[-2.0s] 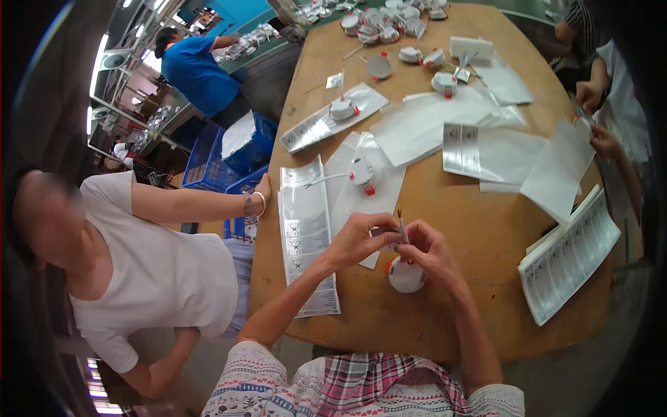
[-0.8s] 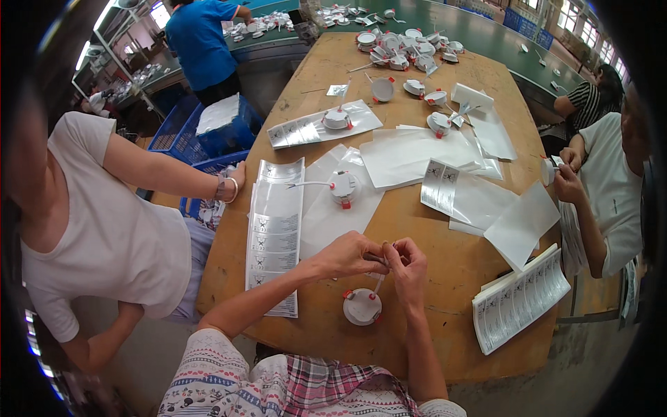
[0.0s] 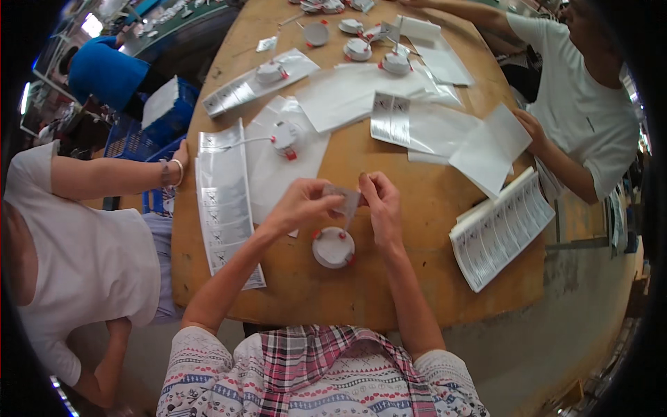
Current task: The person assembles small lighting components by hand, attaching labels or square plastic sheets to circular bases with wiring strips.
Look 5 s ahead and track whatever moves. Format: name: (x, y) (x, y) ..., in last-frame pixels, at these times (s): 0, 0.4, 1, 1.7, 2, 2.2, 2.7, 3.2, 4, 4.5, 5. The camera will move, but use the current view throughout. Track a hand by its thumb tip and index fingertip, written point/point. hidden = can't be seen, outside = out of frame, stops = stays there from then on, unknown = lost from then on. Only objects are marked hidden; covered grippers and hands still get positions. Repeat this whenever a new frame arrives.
small silver label: (341, 200) (337, 199) (339, 197) (334, 190) (326, 193) (327, 192) (315, 189) (314, 187) (317, 186) (319, 187) (323, 188)
left hand: (341, 198)/(344, 202) (331, 189)/(339, 194) (330, 184)/(339, 195) (328, 199)/(336, 197) (326, 189)/(331, 188) (326, 185)/(332, 187) (315, 182)/(321, 184) (313, 183)/(318, 181) (312, 183)/(321, 179) (310, 181)/(320, 183) (313, 183)/(322, 185)
right hand: (362, 179)/(359, 190) (346, 193)/(346, 199) (350, 195)/(350, 200) (347, 189)/(345, 193) (345, 191)/(337, 191) (348, 190)/(337, 189) (338, 194)/(336, 183) (335, 196)/(346, 179) (334, 196)/(340, 185) (334, 196)/(337, 186) (338, 193)/(335, 191)

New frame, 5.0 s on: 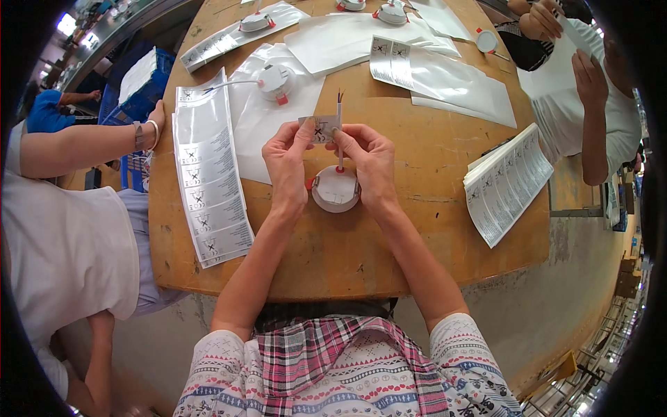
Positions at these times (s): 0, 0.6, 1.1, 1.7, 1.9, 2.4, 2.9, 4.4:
white round downlight with red clips and wire: (336, 189) (342, 189) (345, 193) (342, 193) (345, 193) (342, 197) (342, 198) (349, 200)
small silver label: (320, 129) (327, 130) (336, 132) (337, 129) (338, 130) (334, 135) stops
left hand: (308, 123)/(318, 126) (317, 122)/(324, 123) (329, 127)/(337, 133) (335, 143)/(339, 152) (336, 144)/(341, 150) (334, 133)/(338, 141) (330, 130)/(340, 140) (334, 147)/(323, 125)
right hand: (338, 133)/(333, 133) (342, 130)/(341, 131) (350, 124)/(351, 132) (357, 124)/(360, 133) (356, 124)/(359, 133) (354, 125)/(350, 135) (357, 123)/(353, 138) (358, 126)/(355, 139)

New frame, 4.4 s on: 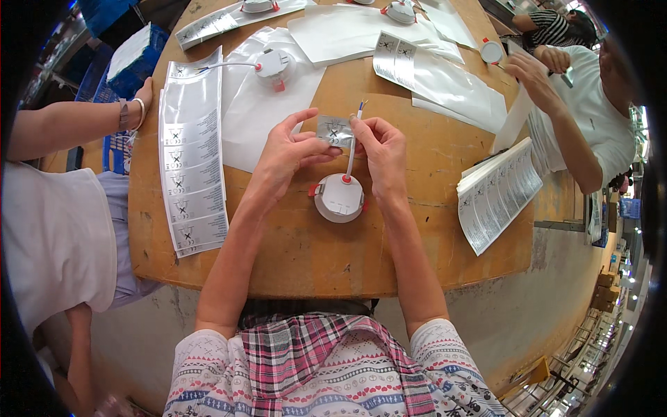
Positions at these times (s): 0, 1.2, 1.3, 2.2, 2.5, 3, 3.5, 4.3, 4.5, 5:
white round downlight with red clips and wire: (340, 197) (337, 195) (329, 193) (342, 175) (340, 165) (228, 0) (284, 35) (261, 10) (258, 11) outside
small silver label: (335, 131) (333, 127) (335, 125) (374, 117) (375, 112) outside outside outside outside outside
white round downlight with red clips and wire: (258, 5) (258, 5) (258, 5) (258, 5) (258, 5) (258, 5) (258, 5) outside outside outside
left hand: (329, 141)/(318, 117) (333, 134)/(334, 138) (327, 130)/(331, 138) (338, 154)/(319, 139) (346, 182)/(341, 147) (245, 17)/(232, 5) (298, 57)/(290, 34) (276, 15)/(252, 5) (274, 18)/(263, 10) outside
right hand: (356, 121)/(351, 134) (347, 124)/(346, 145) (347, 125)/(345, 145) (381, 106)/(356, 132) (402, 101)/(370, 105) (381, 117)/(356, 120) (347, 133)/(339, 136) (339, 142)/(331, 146) (342, 143)/(333, 146) (343, 148)/(336, 150)

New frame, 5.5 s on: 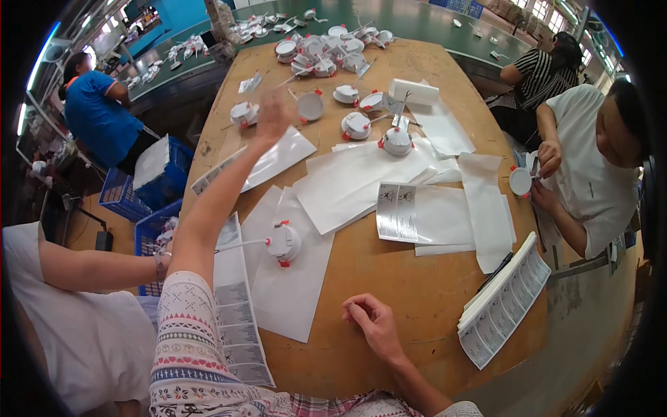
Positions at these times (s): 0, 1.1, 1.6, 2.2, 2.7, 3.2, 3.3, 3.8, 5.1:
white round downlight with red clips and wire: (282, 242) hidden (322, 298) (344, 338) (351, 341) (349, 333) (347, 332) (350, 341) (339, 343)
white round downlight with red clips and wire: (310, 106) (310, 106) (368, 237) (367, 246) stops
left hand: (291, 103)/(280, 81) (316, 251)/(306, 210) (304, 303)/(333, 287) (339, 352)/(343, 319) (363, 344)/(340, 312) (361, 341)/(347, 314) (359, 340)/(345, 313) (366, 345)/(349, 323) (273, 348)/(251, 333)
right hand: (352, 306)/(346, 306) (405, 281)/(396, 279) (359, 284)/(358, 276) (352, 286)/(341, 280) (354, 274)/(335, 285) (369, 251)/(361, 263) (365, 248)/(359, 258) (349, 267)/(336, 273) (350, 259)/(332, 266)

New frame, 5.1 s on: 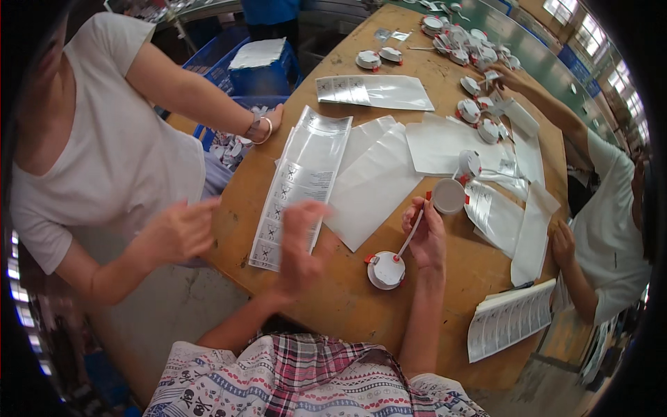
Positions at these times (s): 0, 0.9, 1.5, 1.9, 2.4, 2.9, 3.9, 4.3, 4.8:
white round downlight with red clips and wire: (386, 270) (382, 276) (383, 281) stops
sheet of silver labels: (299, 192) (284, 183) (281, 181) (309, 193) (325, 214) (310, 220) (292, 218) (293, 222) (282, 212)
left hand: (340, 239)/(333, 214) (259, 174)/(257, 166) (266, 173)/(274, 162) (288, 183)/(292, 177) (291, 204)/(300, 194) (284, 193)/(285, 168) (279, 190)/(281, 160) (284, 195)/(287, 153) (275, 196)/(284, 163)
right hand: (432, 204)/(416, 201) (412, 196)/(397, 201) (401, 199)/(386, 207) (412, 205)/(418, 197) (343, 211)/(360, 170) (330, 212)/(342, 180) (319, 214)/(335, 193) (322, 214)/(335, 198) (359, 209)/(373, 191)

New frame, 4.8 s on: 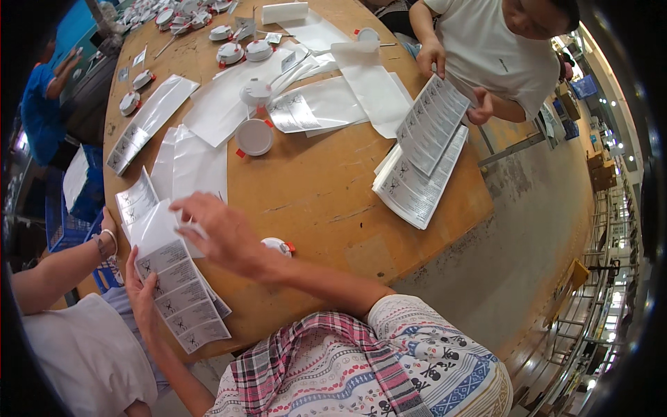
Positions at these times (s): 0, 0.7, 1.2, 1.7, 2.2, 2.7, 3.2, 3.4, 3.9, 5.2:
white round downlight with red clips and wire: (274, 251) (270, 252) (249, 207) (246, 210) (237, 205) (270, 235) stops
sheet of silver labels: (175, 277) (176, 273) (176, 273) (176, 273) (176, 273) (176, 273) (180, 273) (187, 272) (193, 274) (179, 274)
left hand: (153, 276)/(136, 247) (267, 265)/(248, 235) (238, 224)/(245, 199) (233, 229)/(246, 206) (230, 225)/(225, 201) (242, 244)/(237, 219) (154, 277)/(136, 268) (159, 272)/(143, 269) (167, 264)/(156, 266) (136, 269)/(124, 255)
right hand: (186, 231)/(180, 208) (237, 226)/(237, 223) (282, 268)/(266, 261) (283, 272)/(274, 268) (290, 229)/(284, 221) (252, 221)/(253, 215) (266, 200)/(259, 181) (228, 249)/(211, 229) (210, 280)/(192, 261) (175, 242)/(167, 211)

